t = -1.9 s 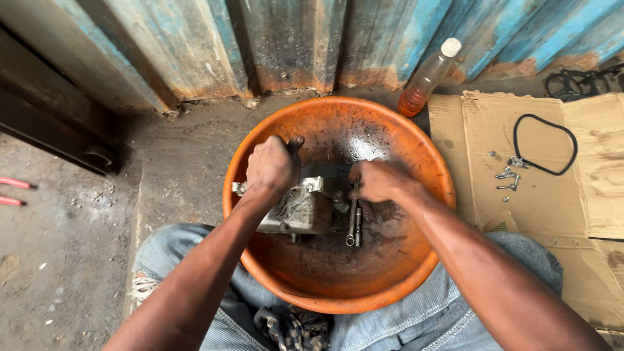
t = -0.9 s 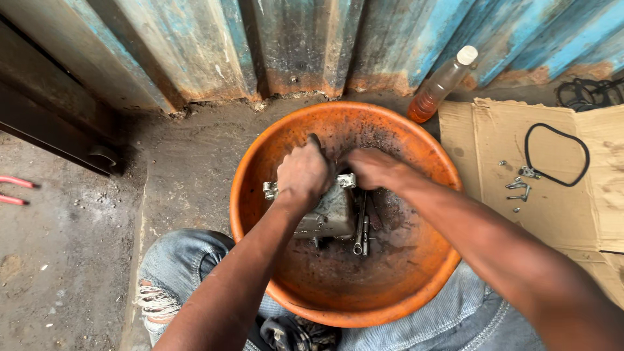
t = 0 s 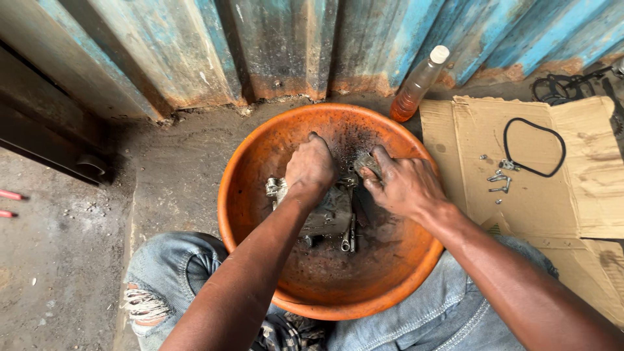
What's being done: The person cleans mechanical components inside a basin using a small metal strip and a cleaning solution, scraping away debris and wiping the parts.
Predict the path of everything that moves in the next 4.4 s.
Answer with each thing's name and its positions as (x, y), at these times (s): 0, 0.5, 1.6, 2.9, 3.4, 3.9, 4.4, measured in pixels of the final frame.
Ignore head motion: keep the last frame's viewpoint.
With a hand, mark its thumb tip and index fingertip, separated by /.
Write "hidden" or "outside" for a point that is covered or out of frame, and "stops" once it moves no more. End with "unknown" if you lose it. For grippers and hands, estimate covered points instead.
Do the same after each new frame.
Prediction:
silver metal engine cover: (322, 209) (322, 207) (311, 209) (310, 209) (316, 210) (309, 212) (304, 212)
small dark scrubbing brush: (367, 166) (355, 177) (346, 173) (341, 188) (349, 190) (356, 184) (368, 170)
left hand: (324, 161)/(313, 146) (324, 159)/(320, 148) (312, 166)/(307, 156) (318, 161)/(298, 164) (322, 160)/(306, 172) (311, 167)/(297, 169) (329, 157)/(318, 165)
right hand: (359, 174)/(370, 147) (361, 186)/(363, 161) (346, 179)/(351, 164) (336, 193)/(336, 179) (343, 197)/(348, 175) (349, 187)/(355, 175) (364, 184)/(387, 178)

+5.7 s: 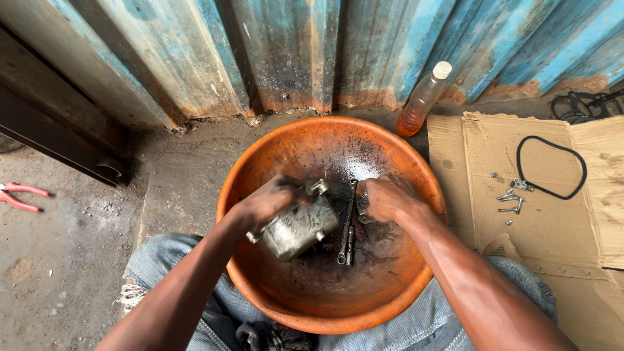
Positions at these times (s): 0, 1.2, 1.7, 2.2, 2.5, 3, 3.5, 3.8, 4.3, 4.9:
silver metal engine cover: (297, 224) (272, 198) (319, 212) (328, 220) (337, 220) (333, 221) (324, 220) (330, 220) (327, 218) (327, 224)
small dark scrubbing brush: (364, 206) hidden (366, 220) stops
small thin metal strip: hidden hidden (356, 173) (315, 171) (323, 173) (323, 179) (323, 174) (324, 176) (334, 176) (345, 171)
left hand: (307, 197)/(317, 204) (249, 170)/(255, 147) (297, 191)/(302, 168) (307, 196)/(308, 171) (314, 195)/(315, 171) (307, 196)/(317, 186) (298, 193)/(316, 176) (303, 195)/(313, 173) (296, 194)/(309, 180) (303, 202)/(321, 186)
right hand: (372, 210)/(378, 201) (322, 199)/(329, 200) (373, 193)/(359, 172) (321, 177)/(320, 165) (329, 178)/(331, 163) (340, 181)/(339, 165) (332, 182)/(331, 170) (333, 181)/(331, 170) (347, 180)/(339, 169) (345, 178)/(326, 171)

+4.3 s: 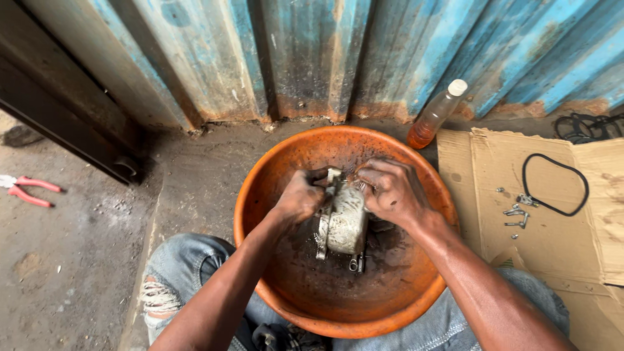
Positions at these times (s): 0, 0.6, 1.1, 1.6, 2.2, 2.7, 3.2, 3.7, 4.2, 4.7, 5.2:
small thin metal strip: (355, 181) (366, 177) (376, 173) (369, 175) (369, 175) (370, 175) (354, 177) (354, 179) (355, 181) (355, 177) (359, 183)
left hand: (316, 197)/(328, 184) (323, 204)/(341, 190) (342, 184)/(342, 183) (328, 173)/(336, 193) (340, 185)/(336, 177) (339, 183)/(337, 173) (340, 193)/(344, 187) (345, 192)/(347, 167) (344, 196)/(346, 169) (338, 192)/(341, 170) (347, 197)/(355, 193)
right hand: (368, 186)/(360, 174) (365, 184)/(347, 176) (377, 170)/(378, 158) (372, 175)/(372, 168) (370, 175)/(372, 168) (371, 178)/(373, 172) (367, 182)/(371, 164) (369, 187)/(362, 169) (368, 185)/(358, 175) (361, 181)/(363, 168) (372, 182)/(368, 175)

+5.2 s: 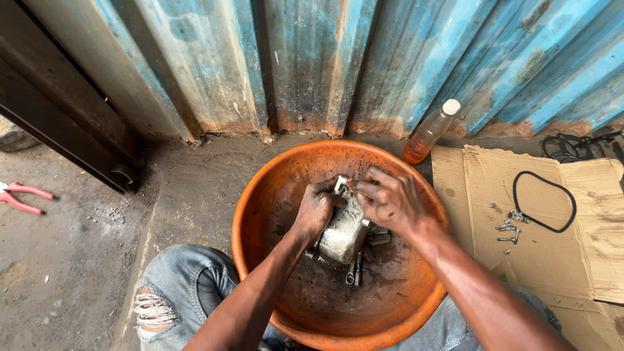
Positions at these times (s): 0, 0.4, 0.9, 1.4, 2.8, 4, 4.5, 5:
small thin metal strip: (352, 189) (352, 185) (352, 192) (353, 184) (367, 171) hidden (342, 193) (345, 190)
left hand: (341, 203)/(348, 199) (341, 201)/(351, 188) (344, 204)/(352, 194) (344, 200)/(345, 174) (327, 175)/(326, 180) (327, 188)/(338, 186) (320, 181)/(330, 182) (328, 181)/(341, 182)
right hand: (364, 189)/(361, 182) (361, 194)/(363, 183) (366, 202)/(362, 191) (360, 195)/(359, 184) (374, 174)/(373, 164) (360, 195)/(354, 182) (354, 194)/(349, 192) (367, 188)/(354, 175)

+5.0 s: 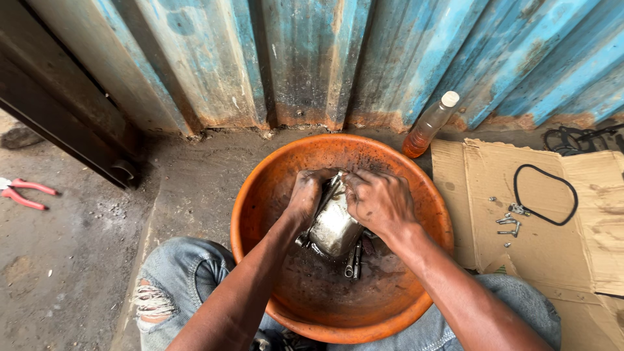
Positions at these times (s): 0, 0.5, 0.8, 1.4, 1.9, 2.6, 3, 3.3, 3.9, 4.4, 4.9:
small thin metal strip: (345, 186) (348, 183) (350, 182) (353, 181) (356, 180) (354, 176) (355, 180) (351, 180) (347, 189) stops
left hand: (327, 177)/(341, 178) (324, 171)/(337, 178) (325, 177)/(334, 185) (333, 173)/(342, 173) (331, 172)/(342, 171) (328, 170)/(337, 173) (329, 172)/(342, 171) (328, 174)/(340, 179) (330, 173)/(339, 176) (328, 177)/(328, 183) (332, 178)/(343, 178)
right hand: (366, 185)/(353, 172) (363, 188)/(361, 180) (355, 176)/(356, 173) (360, 185)/(365, 172) (367, 184)/(368, 176) (364, 180)/(368, 172) (361, 184)/(364, 174) (361, 178)/(361, 169) (351, 191)/(357, 178) (361, 194)/(362, 183) (351, 195)/(365, 187)

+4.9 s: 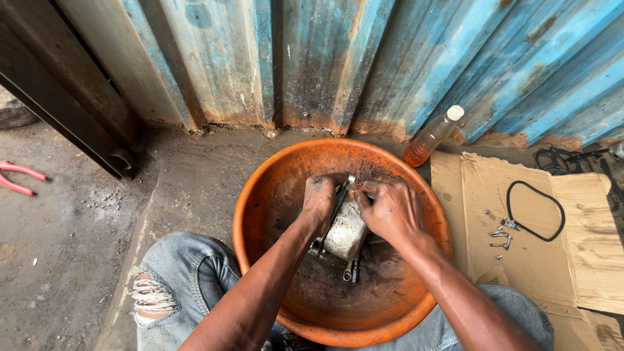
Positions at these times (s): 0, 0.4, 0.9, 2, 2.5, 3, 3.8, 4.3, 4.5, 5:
small thin metal strip: (353, 193) (350, 190) (348, 192) (347, 192) (357, 173) (377, 171) (377, 182) (376, 182) (358, 185) (345, 191)
left hand: (337, 179)/(347, 180) (335, 176)/(343, 180) (336, 176)/(345, 179) (335, 175)/(343, 179) (333, 179)/(336, 181) (337, 189)/(341, 184) (336, 192)/(341, 181) (339, 191)/(342, 184) (328, 188)/(337, 179) (325, 184)/(333, 177)
right hand: (356, 197)/(369, 189) (361, 193)/(365, 185) (353, 196)/(362, 184) (355, 197)/(359, 188) (370, 179)/(370, 175) (383, 174)/(391, 172) (375, 184)/(384, 180) (373, 184)/(379, 181) (373, 196)/(371, 188) (359, 192)/(356, 190)

